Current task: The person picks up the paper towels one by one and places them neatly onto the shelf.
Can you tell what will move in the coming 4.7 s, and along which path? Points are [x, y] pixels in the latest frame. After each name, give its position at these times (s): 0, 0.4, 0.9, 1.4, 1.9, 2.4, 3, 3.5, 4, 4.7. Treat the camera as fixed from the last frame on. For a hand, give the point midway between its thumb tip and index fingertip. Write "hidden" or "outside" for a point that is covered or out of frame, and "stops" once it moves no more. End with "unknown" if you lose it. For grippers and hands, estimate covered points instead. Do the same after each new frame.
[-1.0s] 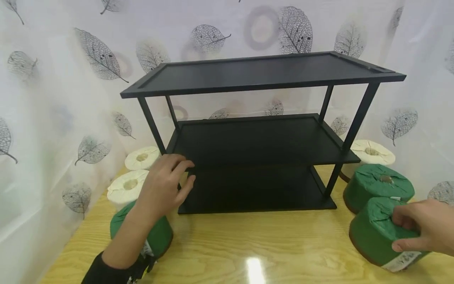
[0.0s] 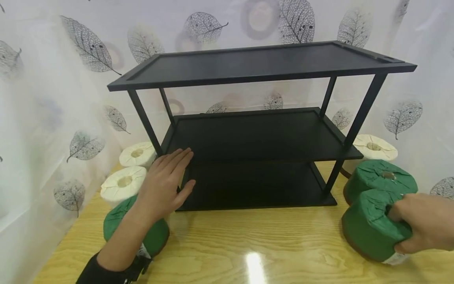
green wrapped paper roll: [377, 226] [349, 216] [316, 195] [304, 186] [299, 183] [296, 175] stops
left hand: [193, 168] [193, 169] [193, 169] [192, 171] [192, 170] [193, 171] [205, 161] [206, 158] stops
right hand: [400, 243] [372, 233] [333, 211] [311, 193] [299, 174] [301, 166] [295, 158] [308, 157] stops

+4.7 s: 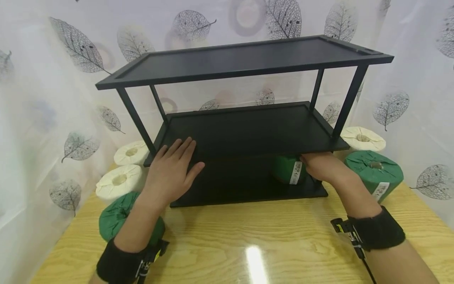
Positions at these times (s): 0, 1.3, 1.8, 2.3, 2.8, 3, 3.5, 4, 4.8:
right hand: [297, 150] [299, 152] [294, 154] [290, 159] [300, 155] [298, 155] [296, 155] [293, 158] [301, 155]

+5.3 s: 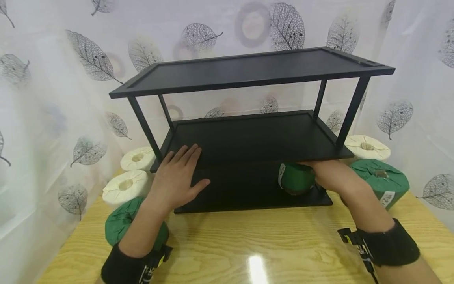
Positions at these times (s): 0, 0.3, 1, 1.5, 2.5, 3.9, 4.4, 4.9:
right hand: [303, 161] [299, 162] [297, 165] [294, 165] [304, 160] [299, 161] [306, 158] [303, 158]

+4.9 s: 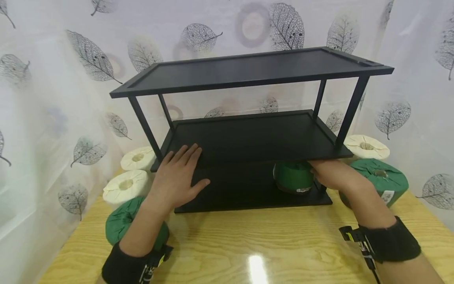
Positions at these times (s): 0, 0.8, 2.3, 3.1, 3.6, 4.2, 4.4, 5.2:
right hand: [302, 158] [299, 158] [296, 161] [302, 157] [299, 159] [297, 159] [296, 158] [321, 173]

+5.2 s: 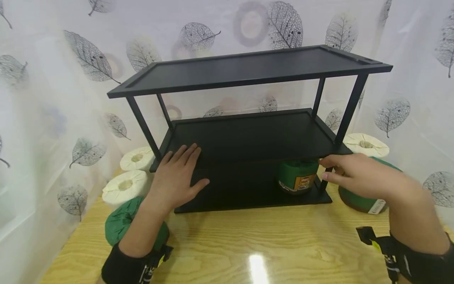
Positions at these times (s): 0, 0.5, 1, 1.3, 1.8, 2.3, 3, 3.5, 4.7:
green wrapped paper roll: [369, 188] [369, 188] [367, 187] [366, 187] [363, 193] [341, 206] [272, 221] [247, 195] [247, 181]
right hand: [320, 171] [363, 162] [354, 170] [352, 171] [349, 177] [328, 188] [265, 214] [242, 195] [248, 167]

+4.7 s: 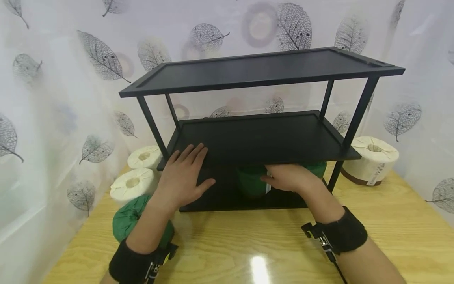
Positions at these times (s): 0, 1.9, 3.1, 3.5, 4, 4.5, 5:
right hand: [255, 167] [254, 169] [268, 163] [265, 166] [262, 169] [268, 163] [266, 166]

